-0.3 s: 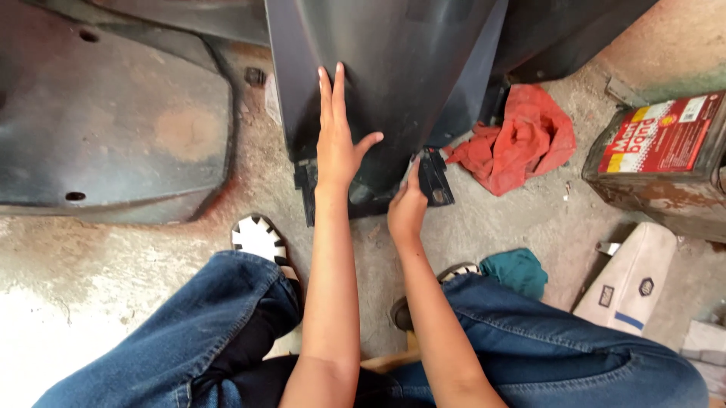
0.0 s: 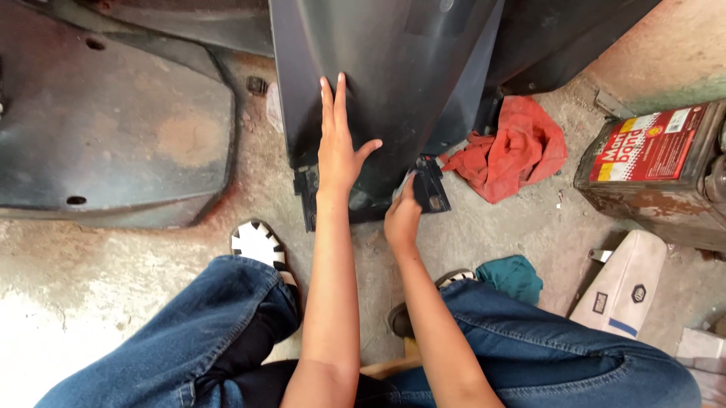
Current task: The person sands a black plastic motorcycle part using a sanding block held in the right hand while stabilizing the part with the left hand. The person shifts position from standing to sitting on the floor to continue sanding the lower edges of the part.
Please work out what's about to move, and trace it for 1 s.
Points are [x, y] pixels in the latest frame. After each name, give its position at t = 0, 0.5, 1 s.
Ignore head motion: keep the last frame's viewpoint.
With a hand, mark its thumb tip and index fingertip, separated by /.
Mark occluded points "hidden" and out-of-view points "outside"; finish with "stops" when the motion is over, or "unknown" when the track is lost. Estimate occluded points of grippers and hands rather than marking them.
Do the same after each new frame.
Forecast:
small gray sanding block: [405, 184] [401, 176] [393, 193]
right hand: [400, 202]/[416, 172] [391, 195]/[410, 168] [386, 214]/[400, 182]

